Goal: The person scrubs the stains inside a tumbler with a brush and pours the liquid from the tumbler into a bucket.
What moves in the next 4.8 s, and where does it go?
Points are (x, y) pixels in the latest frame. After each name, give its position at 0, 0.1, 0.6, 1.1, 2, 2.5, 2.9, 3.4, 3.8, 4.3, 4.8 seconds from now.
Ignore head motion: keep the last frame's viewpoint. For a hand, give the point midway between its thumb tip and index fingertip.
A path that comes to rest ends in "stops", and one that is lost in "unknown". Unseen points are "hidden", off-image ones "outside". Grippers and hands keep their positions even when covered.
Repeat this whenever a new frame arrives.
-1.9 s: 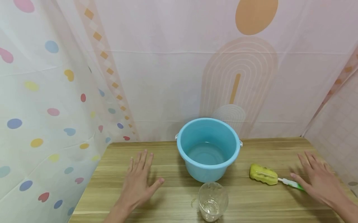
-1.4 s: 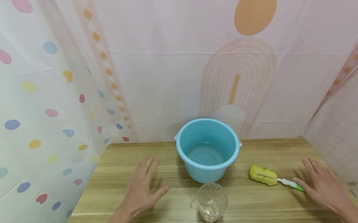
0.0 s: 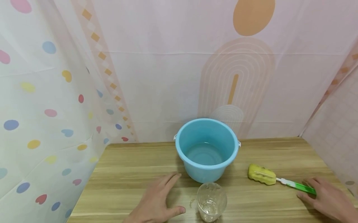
yellow sponge brush with green and white handle: (283, 181) (283, 181) (283, 181) (283, 181) (283, 177) (282, 175) (283, 174) (283, 174) (291, 171) (296, 170) (296, 168)
left hand: (175, 189) (177, 190) (185, 195) (193, 197) (203, 200) stops
right hand: (290, 186) (290, 187) (292, 189) (293, 189) (294, 182) (294, 179) (298, 181) (299, 181) (304, 179) (309, 178) (311, 176)

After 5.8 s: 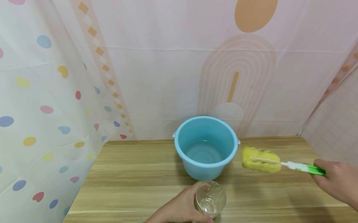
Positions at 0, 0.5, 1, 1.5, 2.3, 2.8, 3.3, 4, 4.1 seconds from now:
yellow sponge brush with green and white handle: (291, 165) (282, 171) (265, 177) (251, 181) (235, 180) (227, 181) (220, 188) (214, 193) (213, 194)
right hand: (305, 169) (296, 172) (281, 173) (265, 173) (247, 164) (238, 162) (227, 168) (218, 174) (217, 175)

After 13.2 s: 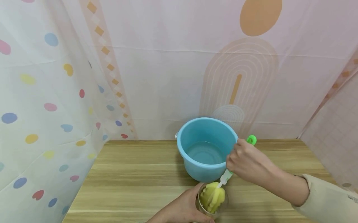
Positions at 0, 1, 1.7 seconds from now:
yellow sponge brush with green and white handle: (224, 180) (227, 187) (222, 178)
right hand: (232, 157) (241, 164) (232, 156)

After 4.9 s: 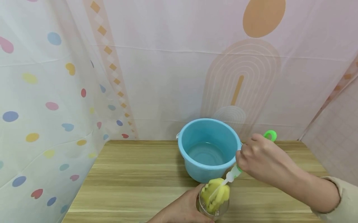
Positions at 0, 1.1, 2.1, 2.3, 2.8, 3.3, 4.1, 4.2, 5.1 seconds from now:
yellow sponge brush with green and white handle: (230, 177) (251, 178) (265, 186) (266, 187) (273, 189) (282, 184) (285, 180) (286, 180) (283, 182)
right hand: (247, 154) (273, 160) (279, 178) (279, 181) (278, 188) (289, 189) (294, 188) (293, 188) (290, 189)

